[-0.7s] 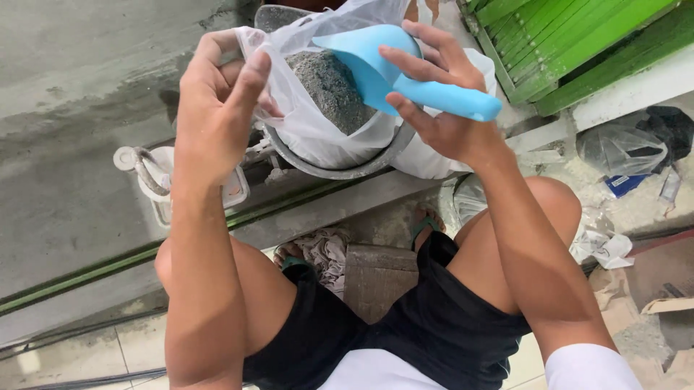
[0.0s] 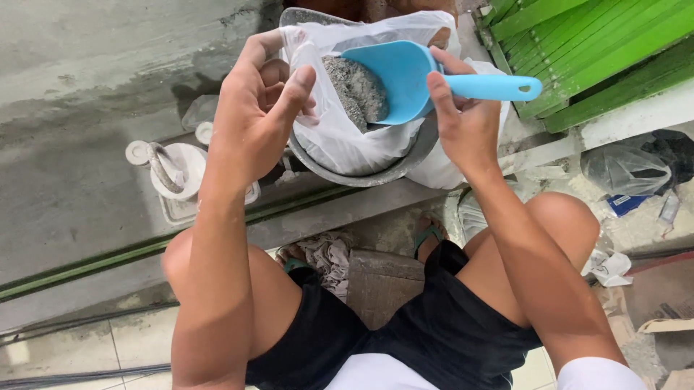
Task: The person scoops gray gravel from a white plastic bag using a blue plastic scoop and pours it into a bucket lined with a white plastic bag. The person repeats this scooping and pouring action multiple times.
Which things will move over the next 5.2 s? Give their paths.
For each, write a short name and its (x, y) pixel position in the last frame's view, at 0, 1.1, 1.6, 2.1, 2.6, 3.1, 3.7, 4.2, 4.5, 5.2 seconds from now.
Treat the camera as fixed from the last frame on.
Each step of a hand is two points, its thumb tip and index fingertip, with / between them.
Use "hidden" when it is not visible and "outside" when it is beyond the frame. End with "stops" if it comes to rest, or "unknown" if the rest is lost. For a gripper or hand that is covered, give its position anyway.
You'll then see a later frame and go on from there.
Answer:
blue plastic scoop: (418, 82) (461, 60) (541, 65) (630, 128) (528, 129) (461, 168) (430, 151) (472, 133) (504, 120) (493, 126)
translucent white plastic bag of gray gravel: (356, 108) (356, 106) (372, 106) (361, 89) stops
opaque white plastic bag: (442, 157) (442, 157) (442, 157) (442, 157) (501, 138) (489, 127) (443, 123) (494, 121) (494, 121) (527, 124)
left hand: (308, 70)/(306, 44) (299, 46)/(270, 27) (380, 54)/(389, 41) (488, 155)/(515, 103) (487, 143)/(484, 103) (522, 118)/(511, 114) (475, 168)/(482, 145) (648, 77)/(654, 59) (519, 49)/(543, 27) (471, 123)/(466, 119)
right hand: (433, 76)/(431, 52) (530, 54)/(491, 54) (631, 82)/(591, 69) outside/(654, 134) (566, 124)/(555, 113) (445, 173)/(443, 163) (444, 167)/(436, 150) (462, 161)/(450, 145) (490, 156)/(494, 140) (482, 143)/(484, 131)

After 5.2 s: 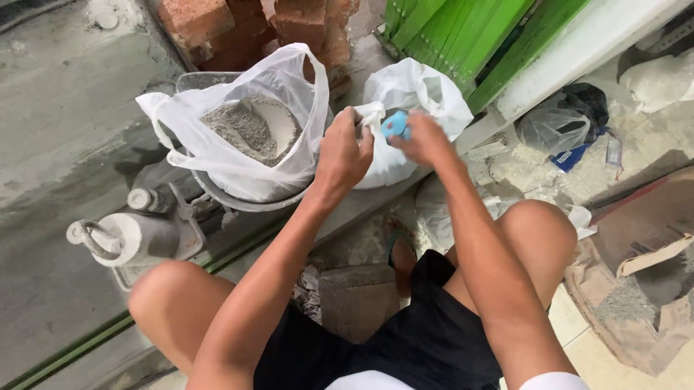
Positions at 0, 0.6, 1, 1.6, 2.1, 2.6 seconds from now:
blue plastic scoop: (396, 126) (385, 46) (253, 110) (252, 114) (272, 106) (290, 102)
translucent white plastic bag of gray gravel: (247, 130) (247, 130) (229, 140) (217, 144) (250, 135) (254, 133)
opaque white plastic bag: (410, 117) (362, 124) stops
left hand: (365, 129)/(360, 127) (207, 71)/(148, 42) (153, 144)/(172, 147) (132, 136)/(151, 128) (186, 142)/(200, 121) (188, 130)/(196, 106)
right hand: (390, 142)/(392, 131) (446, 74)/(447, 44) (261, 122)/(264, 107) (254, 115)/(251, 99) (283, 92)/(282, 80) (315, 88)/(312, 78)

